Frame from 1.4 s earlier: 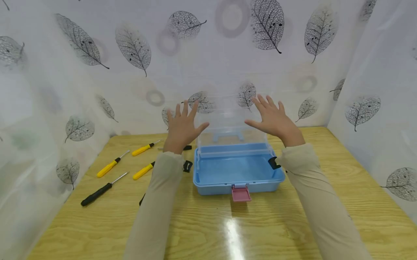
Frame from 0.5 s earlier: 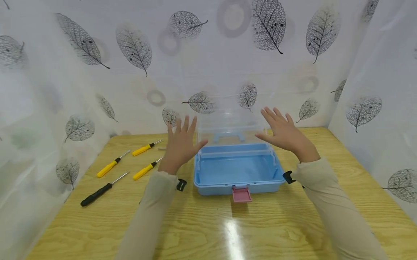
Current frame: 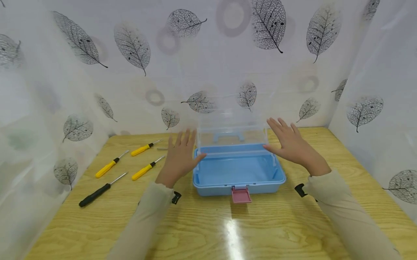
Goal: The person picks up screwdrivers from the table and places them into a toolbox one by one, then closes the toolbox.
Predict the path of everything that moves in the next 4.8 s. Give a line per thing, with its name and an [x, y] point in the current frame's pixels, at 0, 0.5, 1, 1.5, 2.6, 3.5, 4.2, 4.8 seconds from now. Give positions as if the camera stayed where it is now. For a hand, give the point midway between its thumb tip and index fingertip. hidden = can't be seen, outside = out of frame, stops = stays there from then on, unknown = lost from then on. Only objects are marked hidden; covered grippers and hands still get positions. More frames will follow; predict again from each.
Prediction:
left hand: [200, 141] [196, 148] [198, 154] [198, 159] unknown
right hand: [266, 133] [268, 144] [270, 152] [271, 159] [270, 161] [271, 168] stops

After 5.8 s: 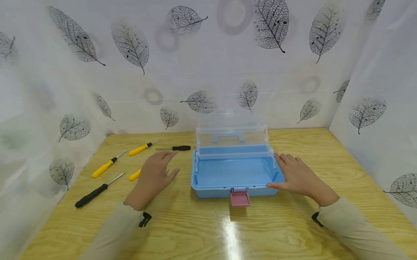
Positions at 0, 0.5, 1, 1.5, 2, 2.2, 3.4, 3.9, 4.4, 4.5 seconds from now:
left hand: [178, 161] [160, 159] [148, 162] [143, 169] [141, 170] [140, 170] [139, 174] stops

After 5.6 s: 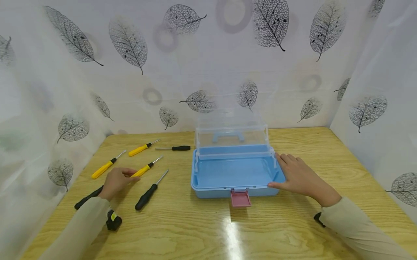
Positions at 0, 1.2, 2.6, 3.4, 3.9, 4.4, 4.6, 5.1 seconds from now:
yellow-handled screwdriver: [145, 168] [145, 167] [151, 154] [161, 146] [173, 139] [185, 134] [189, 134] [197, 131]
left hand: [138, 177] [136, 173] [141, 160] [152, 151] [164, 143] [175, 139] [179, 137] [187, 134]

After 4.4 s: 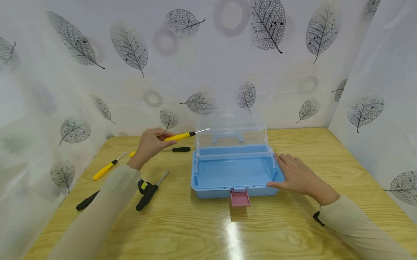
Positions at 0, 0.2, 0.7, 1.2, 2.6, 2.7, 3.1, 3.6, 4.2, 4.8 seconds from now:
yellow-handled screwdriver: [184, 135] [188, 134] [196, 131] [204, 129] [226, 128] [227, 129] [231, 130] [235, 131] [240, 136] [241, 139]
left hand: [175, 139] [179, 138] [187, 135] [195, 132] [217, 131] [218, 131] [221, 132] [226, 133] [231, 137] [233, 140]

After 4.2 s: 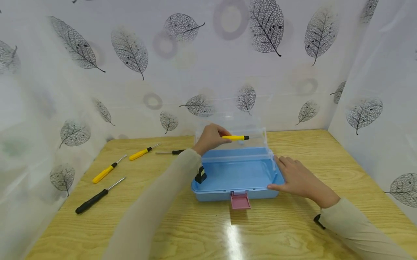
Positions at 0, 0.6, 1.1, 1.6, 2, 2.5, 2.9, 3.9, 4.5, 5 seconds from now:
left hand: [231, 139] [232, 142] [234, 145] [235, 145] [233, 147] [229, 146] [229, 145] [233, 145] [213, 148] [183, 148]

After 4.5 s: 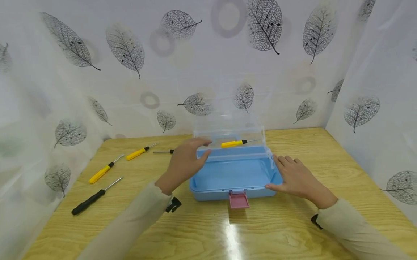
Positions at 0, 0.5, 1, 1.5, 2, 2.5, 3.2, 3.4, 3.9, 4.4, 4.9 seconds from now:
left hand: [211, 147] [180, 148] [163, 156] [152, 166] [151, 184] [150, 194] [148, 197] [149, 195] [150, 190] [151, 189] [148, 192]

